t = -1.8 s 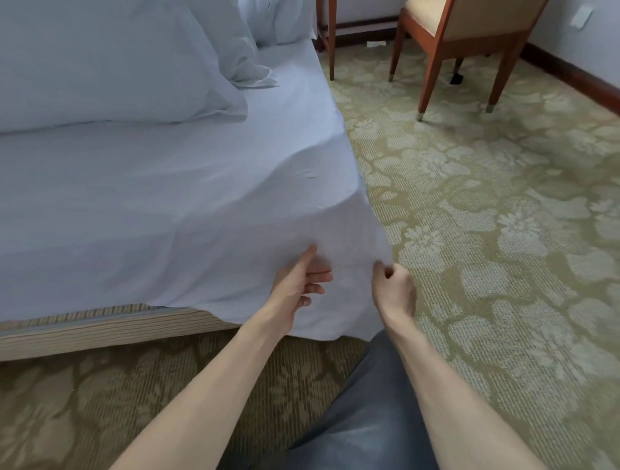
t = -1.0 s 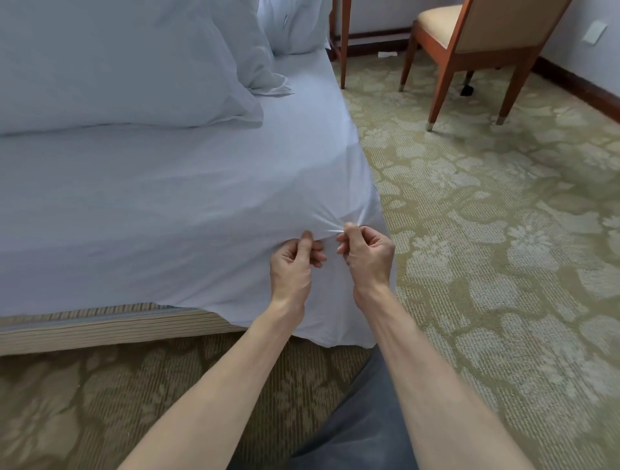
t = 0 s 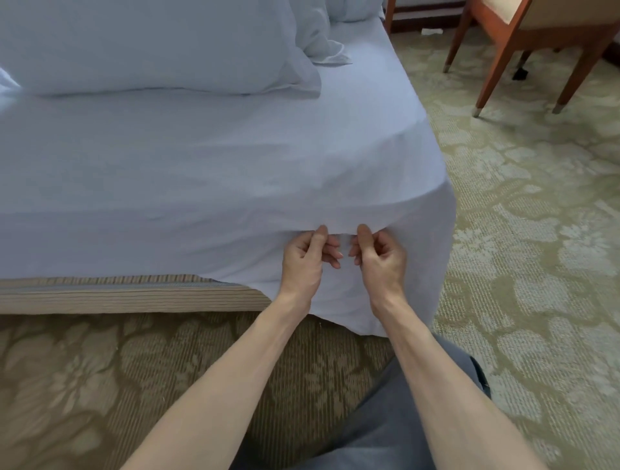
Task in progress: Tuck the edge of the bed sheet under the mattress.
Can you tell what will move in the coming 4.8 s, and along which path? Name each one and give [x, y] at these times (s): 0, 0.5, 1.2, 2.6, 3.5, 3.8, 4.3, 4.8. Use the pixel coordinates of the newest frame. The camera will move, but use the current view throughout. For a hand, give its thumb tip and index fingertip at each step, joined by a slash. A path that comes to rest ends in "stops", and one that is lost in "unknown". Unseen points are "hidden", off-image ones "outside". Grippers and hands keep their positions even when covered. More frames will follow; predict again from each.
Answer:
white bed sheet: [257, 174] [248, 177] [250, 174] [255, 180] [245, 178] [244, 177] [255, 180] [257, 180]
left hand: [324, 228]/[336, 244] [255, 264]/[268, 267] [223, 261]/[261, 267] [210, 269]/[233, 280] [185, 270]/[215, 267] [228, 283]/[249, 289] [251, 278]/[270, 283] [256, 270]/[272, 277]
right hand: [363, 225]/[357, 247] [313, 262]/[303, 268] [309, 289]/[304, 276] [276, 279]/[263, 286] [292, 259]/[280, 263] [291, 268]/[278, 266] [293, 292]/[282, 295] [332, 259]/[320, 264]

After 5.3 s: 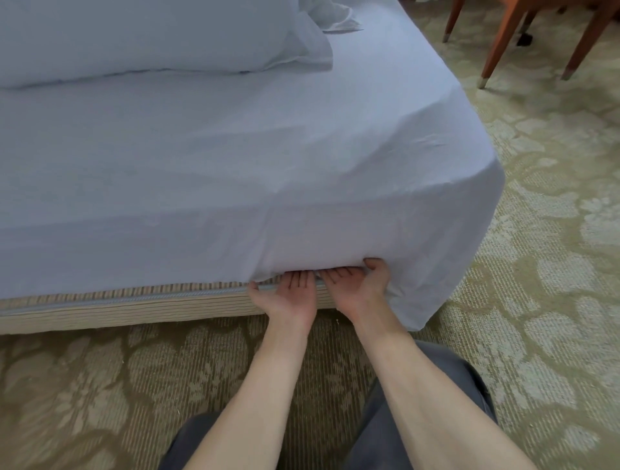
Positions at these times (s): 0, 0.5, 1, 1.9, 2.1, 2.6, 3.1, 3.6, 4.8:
white bed sheet: [266, 170] [268, 170] [267, 170] [279, 170] [278, 170] [284, 167] [296, 175] [296, 174] [307, 170]
left hand: [259, 267]/[295, 258] [239, 274]/[281, 275] [254, 280]/[294, 280] [295, 266]/[338, 270] [309, 268]/[347, 277] [313, 257]/[356, 255] [349, 256]/[383, 265] [354, 255]/[384, 267] [366, 245]/[400, 240]
right hand: [354, 255]/[340, 250] [363, 257]/[352, 248] [349, 290]/[331, 287] [350, 280]/[349, 281] [363, 275]/[364, 273] [405, 253]/[384, 253] [395, 272]/[376, 272] [427, 268]/[409, 265] [476, 232]/[429, 237]

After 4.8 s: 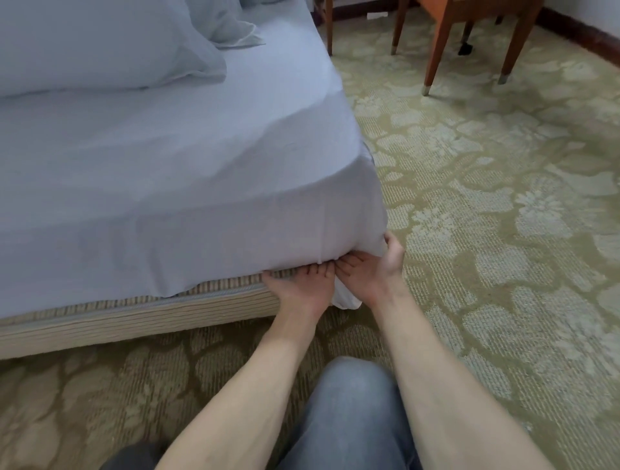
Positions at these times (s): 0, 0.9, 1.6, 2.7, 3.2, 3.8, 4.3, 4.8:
white bed sheet: [203, 179] [211, 158] [224, 168] [255, 142] [256, 137] [244, 142] [228, 172] [220, 175]
left hand: [274, 249]/[314, 242] [315, 266]/[327, 262] [288, 258]/[334, 254] [305, 244]/[333, 242] [311, 246]/[331, 236] [323, 248]/[336, 239] [337, 254]/[348, 245] [317, 253]/[342, 231]
right hand: [375, 229]/[338, 238] [351, 256]/[348, 261] [378, 203]/[359, 218] [361, 215]/[359, 226] [365, 198]/[369, 202] [366, 197]/[361, 197] [362, 217]/[372, 223] [366, 247]/[362, 279]

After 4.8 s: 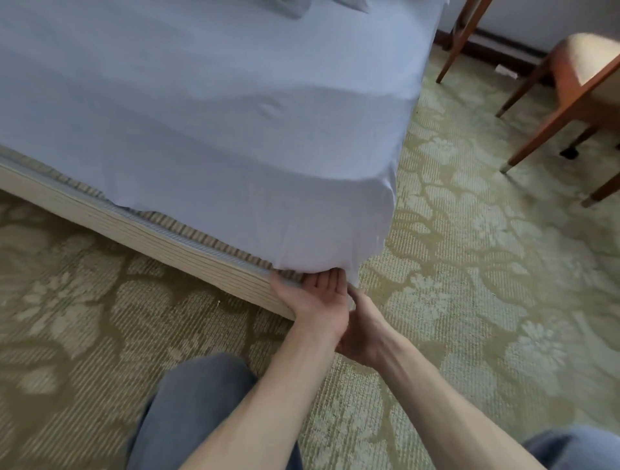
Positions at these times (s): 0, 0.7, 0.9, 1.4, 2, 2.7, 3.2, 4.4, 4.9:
white bed sheet: [232, 116] [256, 113] [288, 113] [397, 117] [429, 95] [377, 93] [343, 115] [358, 122] [356, 123]
left hand: [279, 255]/[322, 249] [318, 271]/[347, 272] [318, 267]/[339, 263] [398, 291]/[391, 284] [428, 271]/[403, 269] [354, 247]/[355, 228] [342, 280]/[345, 263] [335, 283]/[336, 263] [321, 273]/[330, 238]
right hand: [338, 281]/[316, 308] [385, 213]/[353, 245] [385, 202]/[356, 236] [397, 201]/[369, 231] [427, 232]/[410, 242] [397, 225]/[389, 234] [352, 245]/[344, 244] [378, 190]/[348, 212] [369, 186]/[336, 208]

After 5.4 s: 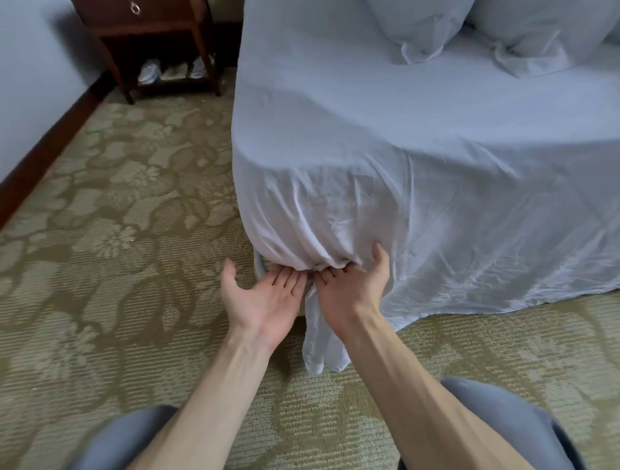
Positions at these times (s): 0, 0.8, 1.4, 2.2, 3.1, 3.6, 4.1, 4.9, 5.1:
white bed sheet: [407, 165] [398, 171] [403, 174] [403, 172] [411, 168] [410, 164] [410, 160] [420, 161] [421, 161]
left hand: [238, 252]/[294, 255] [250, 249]/[298, 252] [278, 266]/[317, 277] [299, 262]/[327, 255] [362, 272]/[358, 245] [365, 280]/[371, 259] [371, 274]/[372, 248] [399, 259]/[395, 237] [397, 273]/[396, 248]
right hand: [371, 239]/[332, 238] [345, 286]/[326, 306] [355, 266]/[341, 268] [391, 240]/[357, 249] [397, 256]/[375, 258] [426, 237]/[381, 249] [433, 236]/[396, 249] [456, 242]/[416, 242] [466, 235]/[416, 243]

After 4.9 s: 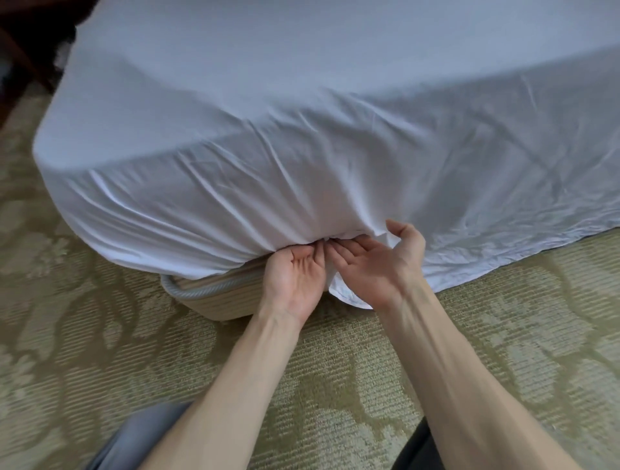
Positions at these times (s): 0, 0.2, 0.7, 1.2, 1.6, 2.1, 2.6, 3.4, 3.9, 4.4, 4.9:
white bed sheet: [325, 126] [328, 125] [340, 125] [344, 120] [321, 126] [320, 121] [327, 120] [350, 117] [370, 119] [375, 122] [395, 113]
left hand: [315, 250]/[313, 222] [312, 267]/[316, 235] [290, 282]/[294, 259] [317, 275]/[319, 241] [339, 257]/[344, 236] [349, 266]/[343, 228] [366, 252]/[364, 216] [394, 256]/[393, 216] [403, 248]/[403, 209] [420, 243]/[405, 214] [438, 235]/[436, 197]
right hand: [378, 221]/[338, 225] [392, 209]/[341, 226] [390, 199]/[343, 203] [395, 199]/[348, 220] [366, 257]/[351, 277] [421, 201]/[390, 218] [418, 192]/[376, 201] [457, 184]/[394, 207] [451, 178]/[400, 197] [426, 225]/[428, 229] [508, 178]/[443, 191]

